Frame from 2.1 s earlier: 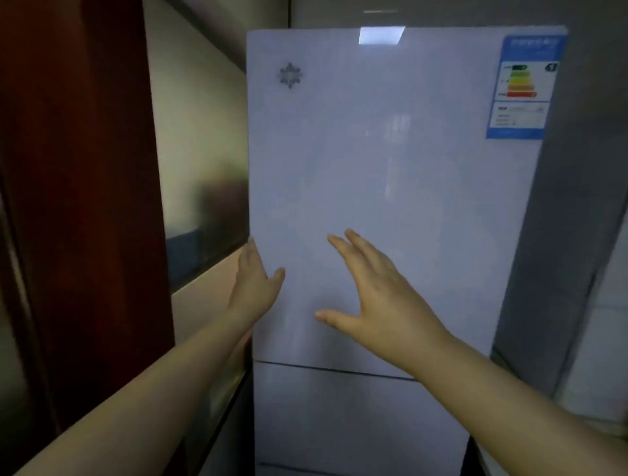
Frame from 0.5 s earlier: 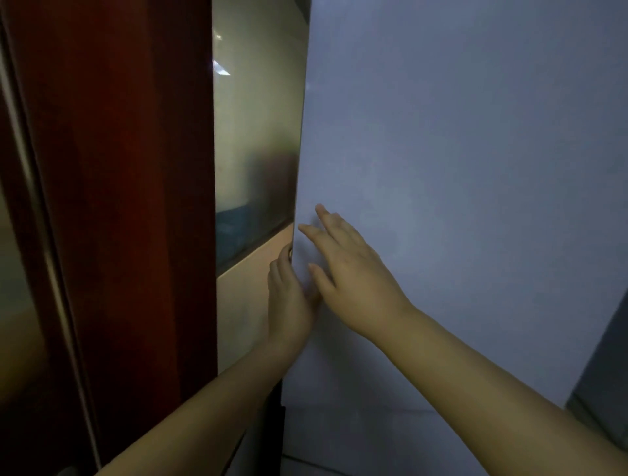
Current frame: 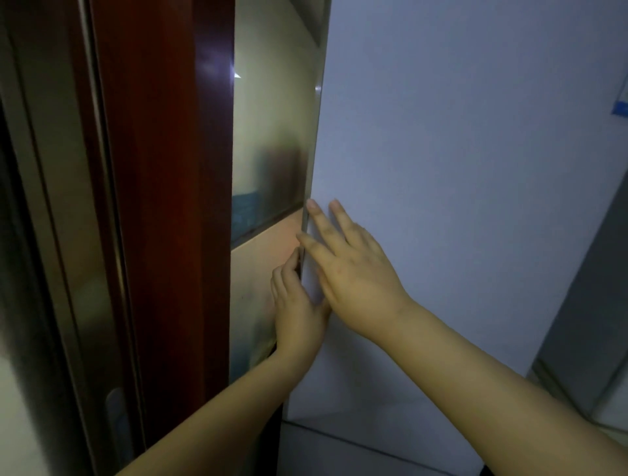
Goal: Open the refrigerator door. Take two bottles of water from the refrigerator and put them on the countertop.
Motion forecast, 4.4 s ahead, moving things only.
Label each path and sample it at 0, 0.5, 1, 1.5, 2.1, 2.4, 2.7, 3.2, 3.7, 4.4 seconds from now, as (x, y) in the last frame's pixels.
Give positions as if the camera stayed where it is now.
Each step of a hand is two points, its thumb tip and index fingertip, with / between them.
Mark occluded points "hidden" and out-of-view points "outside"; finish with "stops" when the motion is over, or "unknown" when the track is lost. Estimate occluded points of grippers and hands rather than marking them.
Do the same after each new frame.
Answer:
white upper refrigerator door: (451, 182) (490, 204) (569, 244) outside outside outside outside outside outside (570, 275)
left hand: (331, 285)/(296, 247) (390, 363)/(360, 313) outside outside outside outside outside outside outside (491, 313)/(497, 267)
right hand: (327, 271)/(302, 225) (402, 360)/(387, 308) outside unknown

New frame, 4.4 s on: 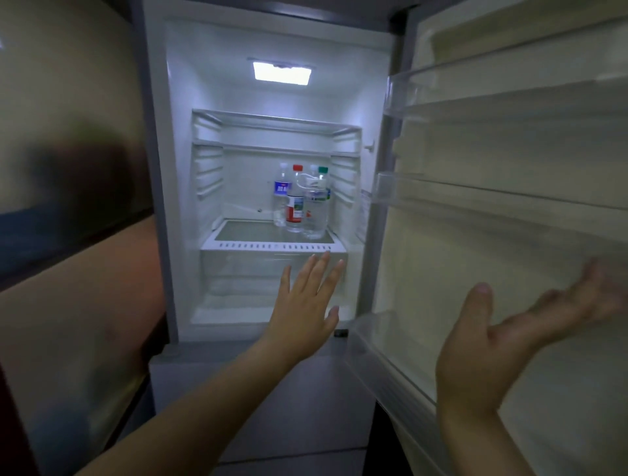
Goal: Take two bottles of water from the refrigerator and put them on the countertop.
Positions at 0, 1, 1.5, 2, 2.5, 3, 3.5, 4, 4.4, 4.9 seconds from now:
red-capped water bottle: (295, 199) (295, 199) (295, 199) (295, 199) (295, 199) (298, 197) (289, 198) (273, 200) (257, 215) (247, 243)
clear bottle with white looped lid: (316, 210) (316, 210) (316, 210) (316, 210) (316, 210) (317, 208) (316, 209) (306, 206) (297, 223) (295, 249)
left hand: (337, 304)/(336, 258) (281, 247)/(276, 217) (288, 224)/(279, 197) (293, 205)/(287, 182) (300, 202)/(288, 181) (306, 211)/(289, 182) (298, 212)/(279, 180) (282, 216)/(259, 180) (269, 235)/(240, 195) (265, 271)/(224, 215)
right hand: (482, 292)/(577, 264) (293, 238)/(313, 213) (293, 213)/(319, 202) (304, 200)/(329, 189) (302, 201)/(329, 188) (303, 204)/(329, 189) (301, 203)/(326, 195) (287, 200)/(313, 191) (277, 219)/(307, 207) (263, 245)/(308, 220)

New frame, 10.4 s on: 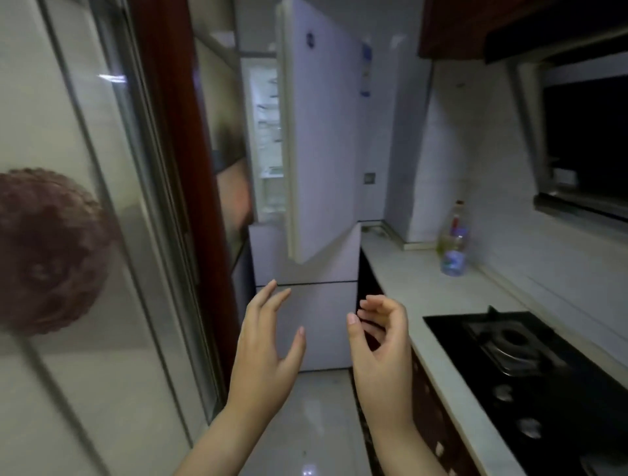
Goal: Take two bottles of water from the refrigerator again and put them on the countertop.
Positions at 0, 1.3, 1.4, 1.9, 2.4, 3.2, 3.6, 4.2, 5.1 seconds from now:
white upper refrigerator door: (322, 133) (300, 138) (299, 139) (298, 144) (325, 145) (397, 153) (406, 161) (400, 163) (364, 152)
left hand: (303, 325)/(291, 288) (267, 192)/(254, 175) (267, 191)/(254, 176) (271, 187)/(266, 186) (326, 206)/(324, 192) (360, 221)/(363, 202) (350, 219)/(350, 200) (331, 204)/(330, 189) (307, 158)/(301, 143)
right hand: (349, 314)/(362, 301) (265, 179)/(269, 172) (260, 178)/(264, 171) (256, 177)/(260, 168) (308, 183)/(305, 173) (391, 190)/(403, 175) (374, 218)/(384, 211) (358, 205)/(370, 196) (313, 154)/(320, 145)

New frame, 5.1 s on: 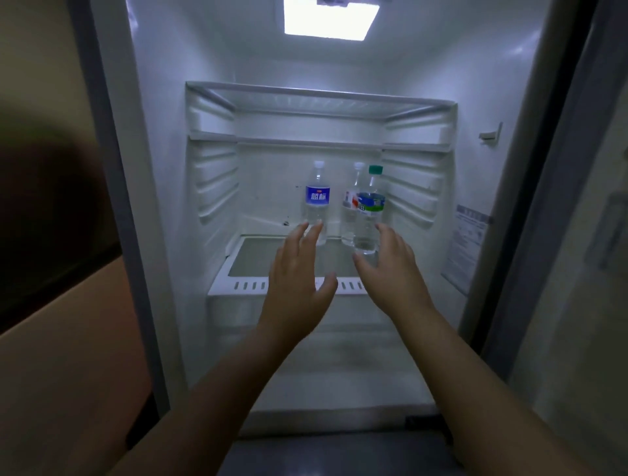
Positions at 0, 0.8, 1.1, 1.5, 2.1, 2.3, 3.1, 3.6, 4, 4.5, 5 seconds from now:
white-capped bottle with blue label: (317, 201) (317, 201) (317, 203) (317, 204) (319, 210) (327, 209) (393, 259) (533, 301) hidden hidden hidden
green-capped water bottle: (370, 209) (370, 209) (371, 209) (362, 209) (362, 215) (369, 219) (482, 282) outside hidden hidden hidden
left hand: (335, 269)/(318, 219) (323, 214)/(302, 183) (327, 214)/(304, 188) (327, 217)/(307, 194) (331, 225)/(309, 204) (339, 228)/(317, 203) (423, 304)/(377, 233) (612, 394)/(535, 284) unknown
right hand: (354, 252)/(376, 221) (356, 208)/(385, 188) (360, 207)/(394, 186) (353, 213)/(374, 207) (348, 222)/(369, 216) (352, 226)/(373, 219) (446, 292)/(495, 269) outside unknown

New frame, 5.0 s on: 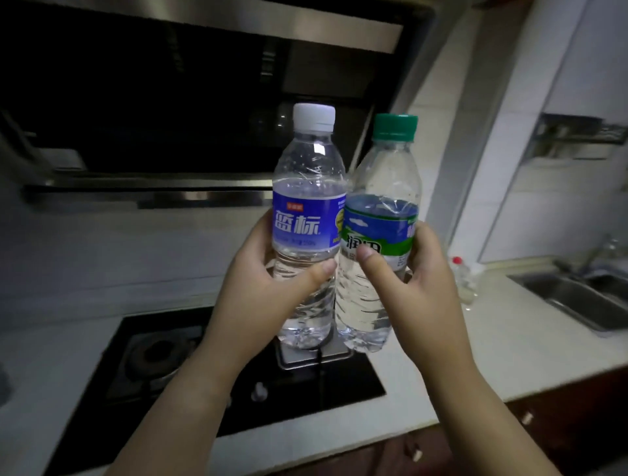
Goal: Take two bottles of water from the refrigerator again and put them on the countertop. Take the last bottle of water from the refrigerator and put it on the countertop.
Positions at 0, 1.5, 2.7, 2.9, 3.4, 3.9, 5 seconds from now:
white-capped bottle with blue label: (309, 228) (503, 238) (467, 290) (469, 290) (469, 292) hidden hidden
green-capped water bottle: (379, 234) (531, 237) (488, 281) (487, 285) (488, 287) hidden hidden
left hand: (335, 266)/(312, 211) (511, 251)/(490, 231) (472, 302)/(455, 289) (475, 301)/(457, 289) (466, 303)/(445, 291) (449, 306)/(436, 294) unknown
right hand: (359, 249)/(374, 223) (515, 247)/(527, 234) (482, 297)/(483, 285) (482, 301)/(482, 288) (480, 308)/(483, 311) (464, 280)/(457, 268) unknown

